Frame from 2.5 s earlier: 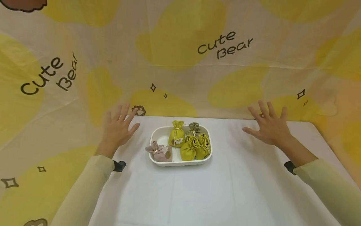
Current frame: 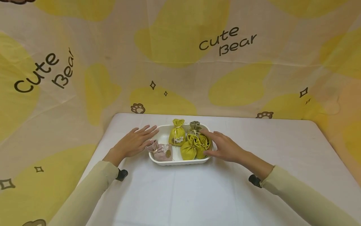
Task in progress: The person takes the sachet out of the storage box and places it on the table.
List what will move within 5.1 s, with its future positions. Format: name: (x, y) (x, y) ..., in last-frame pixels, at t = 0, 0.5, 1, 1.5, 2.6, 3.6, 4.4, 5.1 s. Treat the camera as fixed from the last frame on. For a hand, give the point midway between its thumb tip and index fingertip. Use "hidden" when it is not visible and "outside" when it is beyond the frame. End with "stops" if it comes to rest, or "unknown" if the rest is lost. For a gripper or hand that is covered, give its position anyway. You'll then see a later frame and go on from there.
yellow drawstring sachet: (203, 146) (202, 146) (203, 146) (204, 146) (207, 139) (238, 135) (246, 138) (245, 137)
right hand: (200, 142) (198, 141) (199, 140) (199, 140) (203, 130) (235, 125) (245, 129) (224, 128)

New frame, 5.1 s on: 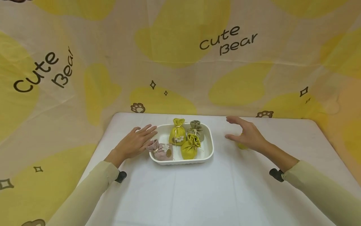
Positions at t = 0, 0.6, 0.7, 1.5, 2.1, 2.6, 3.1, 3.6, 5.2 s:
yellow drawstring sachet: (190, 147) (190, 147) (190, 147) (189, 147) (188, 148) (189, 149) (193, 148) (200, 144) (235, 136)
right hand: (224, 128) (201, 136) (199, 137) (188, 143) (185, 146) (186, 146) (188, 143) (196, 136) (233, 127)

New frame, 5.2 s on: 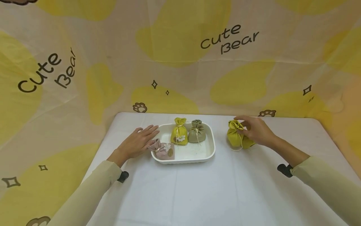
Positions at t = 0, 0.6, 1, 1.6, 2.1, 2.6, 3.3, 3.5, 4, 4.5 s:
gray-green drawstring sachet: (197, 132) (197, 132) (197, 132) (197, 132) (197, 132) (195, 131) (195, 134) (196, 135) (200, 128) (209, 119)
right hand: (234, 127) (234, 130) (226, 125) (204, 124) (197, 126) (192, 127) (193, 132) (194, 131) (199, 123) (210, 113)

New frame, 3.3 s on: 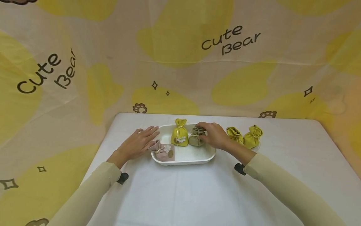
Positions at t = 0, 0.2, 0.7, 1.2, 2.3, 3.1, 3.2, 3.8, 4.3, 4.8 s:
gray-green drawstring sachet: (197, 136) (198, 138) (202, 130) (212, 121) (219, 124) (218, 128) stops
right hand: (194, 133) (195, 132) (200, 124) (210, 115) (219, 115) (218, 119) (217, 118) (194, 124) (176, 134) (164, 142)

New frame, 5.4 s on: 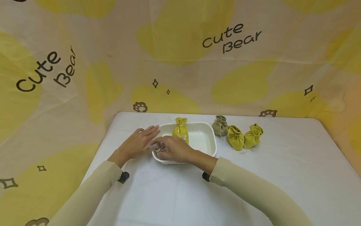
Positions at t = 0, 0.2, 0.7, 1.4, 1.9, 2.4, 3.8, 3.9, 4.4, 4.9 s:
pink drawstring sachet: (160, 149) (159, 149) (159, 148) (161, 151) (170, 149) (173, 147) (209, 130) (213, 131) (225, 136) (228, 142)
right hand: (153, 149) (153, 149) (155, 149) (156, 148) (165, 142) (171, 139) (209, 118) (213, 119) (226, 124) (229, 131)

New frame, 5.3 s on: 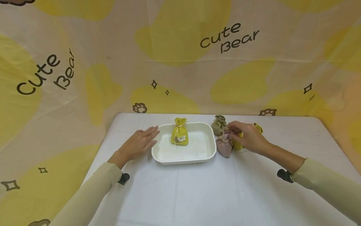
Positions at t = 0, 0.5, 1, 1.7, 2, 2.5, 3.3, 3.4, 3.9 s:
right hand: (226, 134) (216, 130) (199, 123) (183, 122) (179, 122) (175, 121) (173, 121) stops

